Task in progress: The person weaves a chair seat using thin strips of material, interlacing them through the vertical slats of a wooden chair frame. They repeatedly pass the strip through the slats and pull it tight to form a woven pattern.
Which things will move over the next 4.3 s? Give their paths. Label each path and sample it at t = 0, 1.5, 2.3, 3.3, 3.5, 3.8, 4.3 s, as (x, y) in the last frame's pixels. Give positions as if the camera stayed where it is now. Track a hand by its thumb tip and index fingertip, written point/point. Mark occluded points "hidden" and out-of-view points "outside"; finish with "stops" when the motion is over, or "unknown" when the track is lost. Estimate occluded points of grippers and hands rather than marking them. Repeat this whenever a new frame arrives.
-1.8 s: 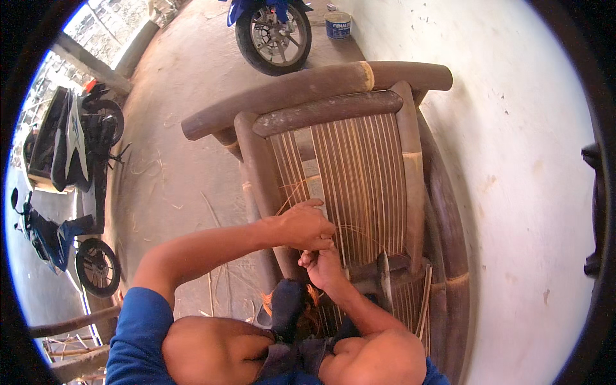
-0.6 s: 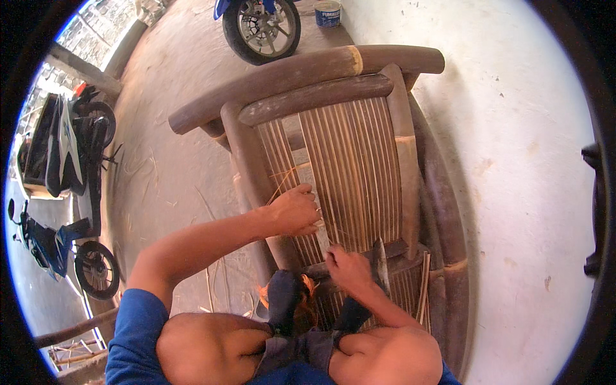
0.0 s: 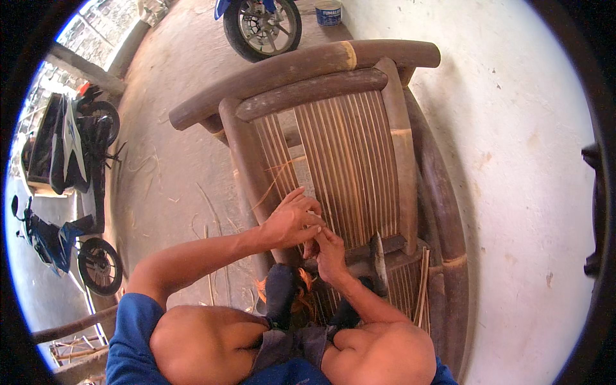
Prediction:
thin orange rattan strip: (320, 226) (316, 234) (335, 230) (315, 232) (335, 239) (340, 237) (341, 202)
left hand: (317, 231)/(318, 227) (302, 229)/(303, 218) (325, 237)/(318, 232) (299, 210)/(303, 203) (305, 214)/(306, 209) (314, 221)/(307, 211) (327, 213)/(312, 213)
right hand: (316, 227)/(308, 231) (316, 273)/(327, 281) (347, 221)/(357, 247) (333, 250)/(328, 256) (370, 245)/(365, 268) (386, 233)/(384, 257) (347, 245)/(352, 236)

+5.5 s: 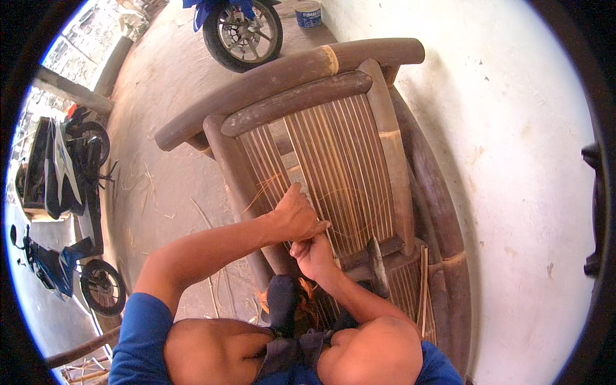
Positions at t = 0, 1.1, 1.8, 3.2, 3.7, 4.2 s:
thin orange rattan strip: (345, 214) (320, 231) (316, 226) (307, 244) (312, 240) (323, 264)
left hand: (326, 229)/(296, 226) (313, 232)/(319, 231) (305, 234)/(305, 233) (295, 228)/(297, 227) (316, 260)/(324, 251) (318, 273)/(323, 262)
right hand: (311, 222)/(301, 229) (317, 233)/(311, 237) (318, 236)/(323, 235) (286, 282)/(302, 285) (301, 254)/(318, 265) (314, 286)/(331, 289)

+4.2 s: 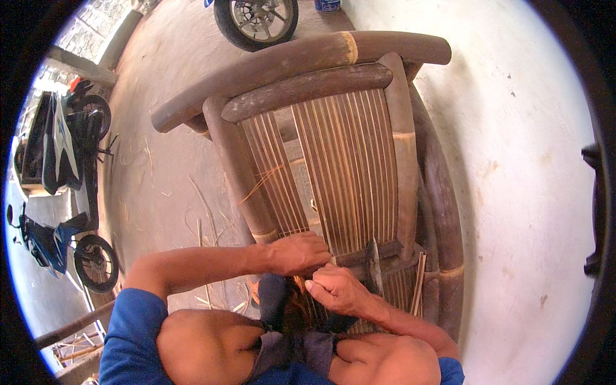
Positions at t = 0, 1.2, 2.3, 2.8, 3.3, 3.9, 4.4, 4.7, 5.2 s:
thin orange rattan strip: (320, 264) (280, 240) stops
thin orange rattan strip: (270, 173) hidden (292, 160) (313, 126) (319, 154) (303, 163) (306, 165) (297, 171) (282, 184)
left hand: (313, 270)/(320, 259) (282, 188)/(291, 174) (284, 158)/(291, 145) (304, 142)/(288, 147) (312, 161)/(281, 156) (295, 164)/(284, 156) (302, 169)/(296, 166) (290, 171)/(285, 165) (278, 183)/(286, 170)
right hand: (308, 286)/(325, 290) (387, 237)/(394, 229) (305, 163)/(307, 176) (321, 186)/(315, 181) (298, 152)/(285, 157) (302, 212)/(311, 211) (303, 166)/(297, 169) (294, 173)/(293, 180) (276, 233)/(285, 231)

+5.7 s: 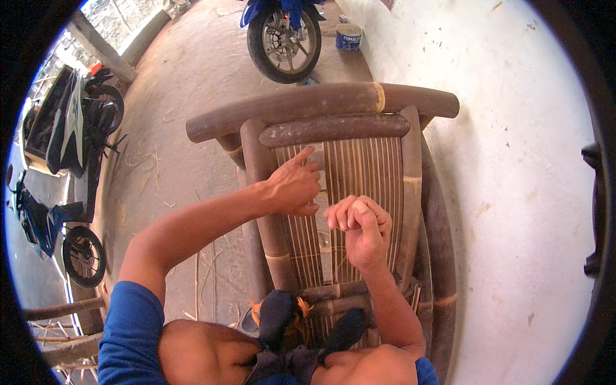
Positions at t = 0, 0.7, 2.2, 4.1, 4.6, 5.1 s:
thin orange rattan strip: (324, 212) (337, 186) (344, 244) (327, 191) (330, 198) (319, 209)
left hand: (308, 206)/(308, 192) (333, 195)/(326, 193) (310, 194)/(309, 187) (317, 194)/(309, 188) (327, 199)/(325, 193) (306, 218)/(307, 210)
right hand: (359, 202)/(354, 229) (351, 170)/(354, 198) (364, 280)/(356, 290) (322, 256)/(330, 254) (328, 202)/(318, 205) (318, 209)/(317, 206)

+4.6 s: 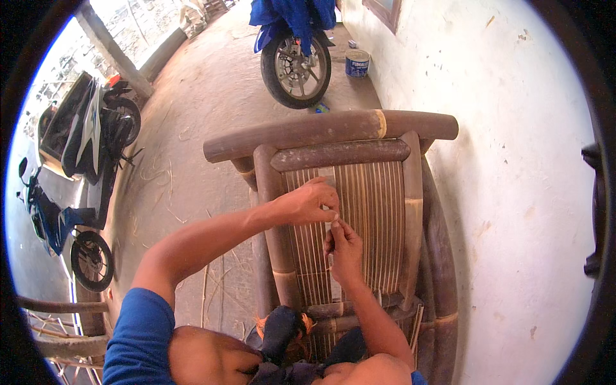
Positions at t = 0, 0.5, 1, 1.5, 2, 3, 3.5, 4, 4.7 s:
thin orange rattan strip: (318, 273) (318, 273) (318, 273) (318, 273) (318, 273) (318, 273) (326, 266) (349, 268) (351, 264)
thin orange rattan strip: (336, 219) (326, 230) (313, 224) (320, 228) (318, 228) (321, 216) (307, 218) stops
left hand: (332, 220)/(331, 215) (312, 238)/(313, 230) (313, 285)/(320, 279) (318, 218)/(331, 209) (315, 220)/(317, 212) (323, 208)/(325, 205) (308, 265)/(300, 258) (328, 269)/(328, 256) (342, 269)/(318, 261)
right hand: (333, 223)/(324, 226) (324, 229)/(323, 227) (313, 240)/(313, 243) (305, 261)/(310, 258) (298, 255)/(306, 255) (309, 238)/(322, 250) (354, 250)/(356, 243) (316, 298)/(325, 288) (328, 265)/(321, 268)

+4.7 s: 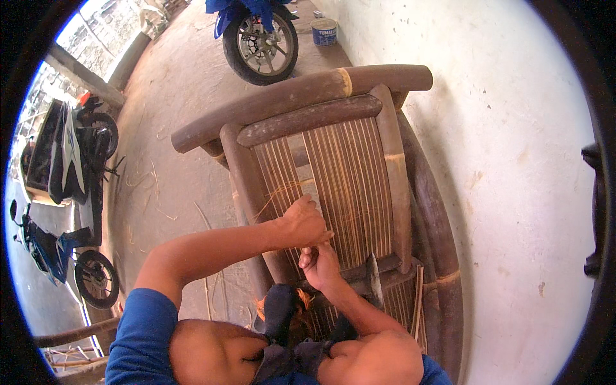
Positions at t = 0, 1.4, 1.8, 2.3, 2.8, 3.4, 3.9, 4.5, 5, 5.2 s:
thin orange rattan strip: (339, 231) (325, 250) (323, 239) (318, 256) (320, 263) (336, 250) (320, 254) (319, 262) (350, 248) (352, 233)
left hand: (331, 238)/(306, 233) (316, 252)/(319, 247) (308, 252)/(314, 244) (309, 253)/(319, 237) (316, 272)/(323, 263) (316, 256)/(328, 245) (316, 228)/(322, 219) (311, 232)/(312, 227) (320, 243)/(312, 235) (326, 238)/(315, 233)
right hand: (317, 236)/(311, 240) (321, 251)/(317, 252) (325, 244)/(327, 244) (317, 278)/(322, 278) (317, 267)/(324, 280) (359, 245)/(350, 259) (337, 268)/(334, 265) (345, 267)/(338, 275) (383, 255)/(372, 271) (373, 258)/(360, 260)

